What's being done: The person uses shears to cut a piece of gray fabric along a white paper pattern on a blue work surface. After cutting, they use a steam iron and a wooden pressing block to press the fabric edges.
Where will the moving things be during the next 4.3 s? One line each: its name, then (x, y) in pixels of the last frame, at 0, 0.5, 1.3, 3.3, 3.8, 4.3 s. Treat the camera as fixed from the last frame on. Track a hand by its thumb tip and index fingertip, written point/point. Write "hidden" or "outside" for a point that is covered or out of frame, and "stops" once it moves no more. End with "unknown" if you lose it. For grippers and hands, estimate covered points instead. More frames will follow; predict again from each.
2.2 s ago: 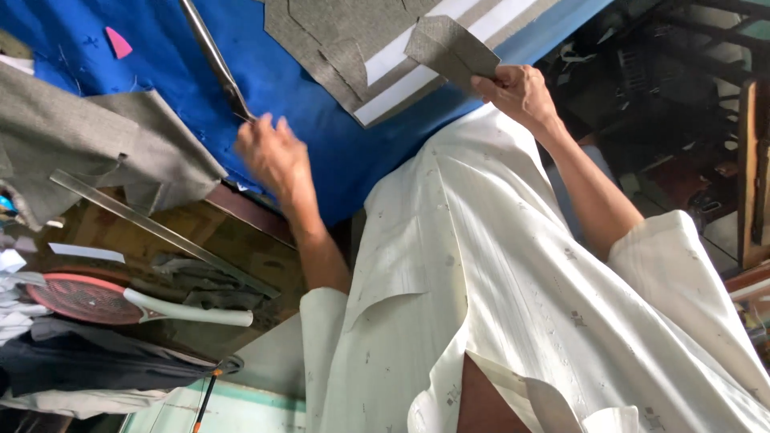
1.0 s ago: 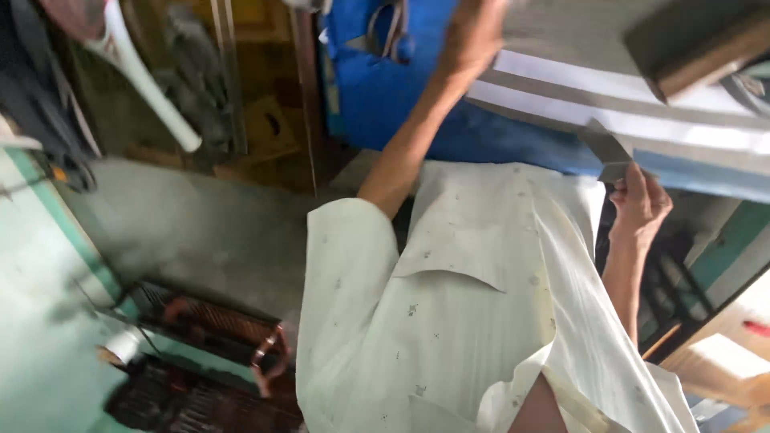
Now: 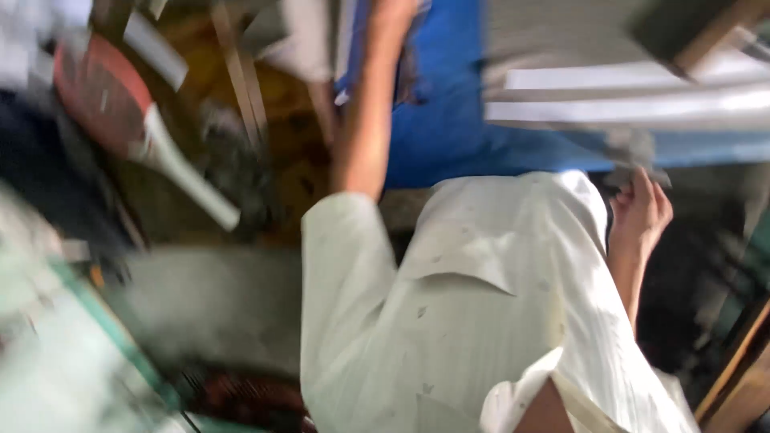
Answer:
small cut gray fabric pieces: (634, 156) (580, 136) (742, 184) hidden hidden hidden
wooden pressing block: (695, 34) (695, 34) (695, 34) outside outside (692, 31)
right hand: (634, 171)/(628, 190) (589, 137)/(585, 157) outside/(736, 209) unknown

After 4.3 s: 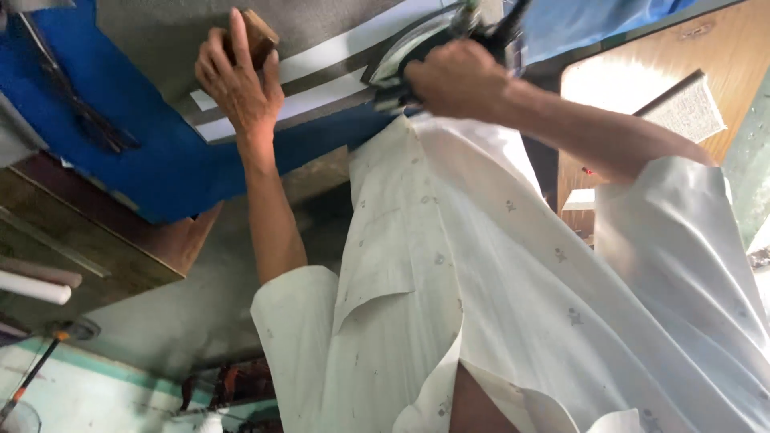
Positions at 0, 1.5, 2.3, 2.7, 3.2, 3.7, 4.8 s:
wooden pressing block: (253, 38) (264, 60) (264, 33) (270, 46) (260, 33) (263, 32) (269, 36)
steam iron: (443, 54) (443, 62) (447, 71) (446, 68) stops
left hand: (279, 55)/(239, 17) (291, 54)/(264, 31) (286, 50)/(238, 18) (287, 46)/(243, 20) (284, 44)/(235, 12) (287, 45)/(240, 13) (292, 51)/(246, 14)
right hand: (428, 82)/(439, 79) (442, 105)/(451, 86) (426, 101)/(434, 89) (431, 96)/(443, 90) (430, 94)/(442, 93) stops

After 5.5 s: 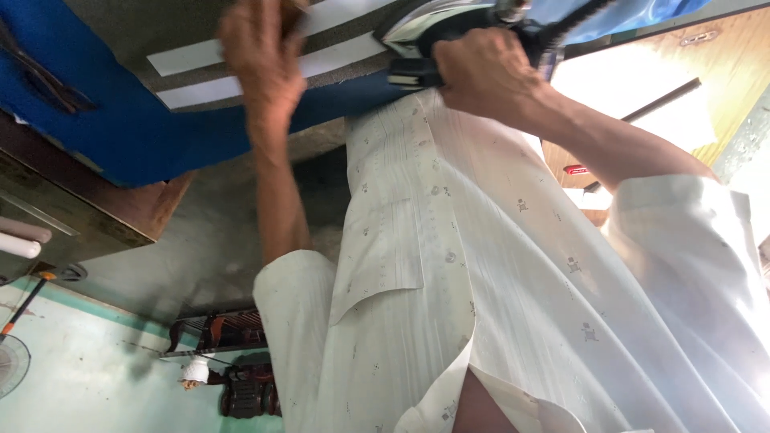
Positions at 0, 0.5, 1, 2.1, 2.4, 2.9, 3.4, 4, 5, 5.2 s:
wooden pressing block: (274, 17) (442, 21) (294, 71) (128, 87) (124, 86) stops
steam iron: (467, 34) (589, 26) (468, 3) (284, 85) (278, 81) (279, 80) (281, 81) (281, 83) (274, 88) (270, 87)
left hand: (302, 39)/outside (475, 31)/outside (333, 89)/(321, 63) (152, 98)/(100, 68) (144, 99)/(96, 73) (149, 95)/(95, 77) (150, 95)/(96, 79) (142, 96)/(90, 74) (143, 100)/(89, 80) (146, 98)/(90, 81)
right hand: (457, 79)/(460, 75) outside (452, 46)/(474, 24) (277, 117)/(280, 115) (269, 128)/(282, 114) (282, 120)/(289, 115) (282, 118)/(290, 113) (272, 115)/(279, 114) (269, 125)/(279, 117) (272, 125)/(281, 118)

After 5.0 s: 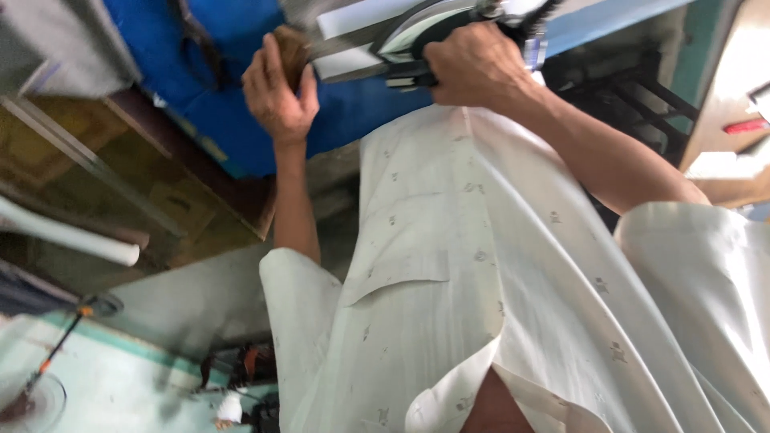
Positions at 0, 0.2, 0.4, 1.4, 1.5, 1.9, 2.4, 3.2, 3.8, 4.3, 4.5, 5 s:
wooden pressing block: (290, 53) (288, 56) (289, 59) (287, 59) (287, 64) (282, 60) (272, 48) stops
steam iron: (455, 41) (451, 40) (454, 38) (453, 45) (453, 42) (441, 43) (364, 72) stops
left hand: (309, 67)/(268, 41) (307, 67)/(265, 44) (309, 67)/(268, 46) (306, 69)/(264, 47) (306, 71)/(265, 50) (301, 74)/(264, 44) (266, 57)/(249, 32) (278, 58)/(248, 30) (280, 54)/(248, 28) (277, 58)/(244, 35) (279, 60)/(245, 36) (288, 60)/(250, 33)
right hand: (439, 85)/(451, 74) (443, 85)/(454, 75) (451, 82)/(461, 76) (445, 87)/(457, 79) (447, 88)/(456, 79) (428, 88)/(442, 81) (350, 108)/(356, 105) stops

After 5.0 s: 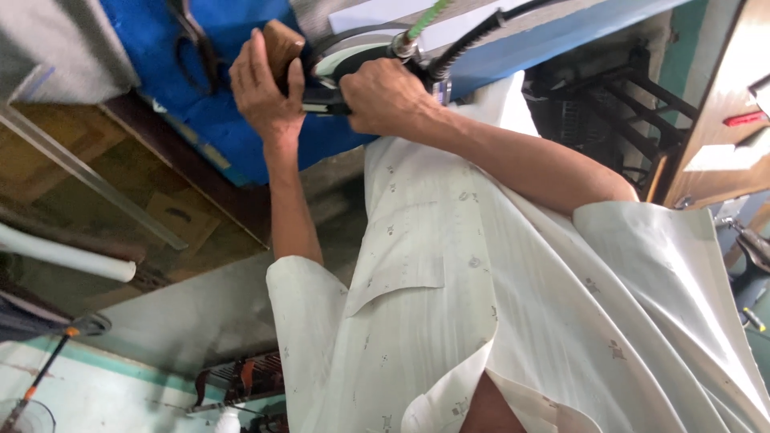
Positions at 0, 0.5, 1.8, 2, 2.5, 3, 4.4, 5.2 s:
wooden pressing block: (282, 48) (317, 53) (392, 40) (391, 41) (375, 50) (387, 47) (460, 31) (485, 21)
steam iron: (375, 67) (429, 51) (509, 19) (512, 23) (504, 23) (506, 25) outside outside
left hand: (297, 63)/(257, 36) (336, 69)/(301, 33) (415, 52)/(389, 10) (411, 53)/(388, 11) (402, 60)/(382, 22) (411, 57)/(390, 17) (489, 43)/(480, 1) (508, 29)/outside
right hand: (358, 107)/(369, 105) (429, 93)/(433, 96) (499, 64)/(505, 65) (492, 69)/(501, 68) (495, 70)/(510, 65) (493, 69)/(503, 63) (600, 30)/(615, 21) (611, 24)/(621, 20)

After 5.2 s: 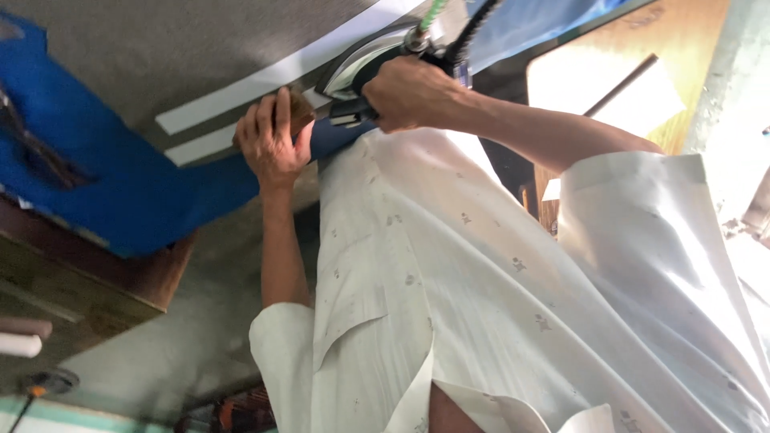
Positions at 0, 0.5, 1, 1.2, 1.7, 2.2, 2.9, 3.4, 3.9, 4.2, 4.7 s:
wooden pressing block: (284, 115) (281, 121) (283, 119) (280, 120) (260, 116) (262, 112) (260, 107) (277, 108) (353, 82) (391, 60) (283, 120)
steam iron: (387, 72) (389, 74) (391, 71) (390, 74) (400, 82) (399, 72) (412, 65) (390, 74) (494, 21) (527, 11) (425, 31)
left hand: (311, 118)/(285, 91) (308, 121)/(281, 95) (311, 122)/(284, 97) (310, 121)/(283, 97) (289, 119)/(251, 99) (285, 116)/(245, 93) (281, 114)/(240, 89) (302, 113)/(268, 87) (384, 90)/(369, 52) (423, 68)/(411, 32) (314, 120)/(297, 96)
right hand: (388, 111)/(397, 107) (383, 112)/(392, 112) (385, 110)/(398, 109) (390, 111)/(403, 110) (393, 117)/(403, 116) (399, 107)/(407, 110) (406, 105)/(413, 108) (393, 116)/(398, 116) (480, 68)/(493, 64) (513, 30)/(522, 8) (414, 59)/(439, 49)

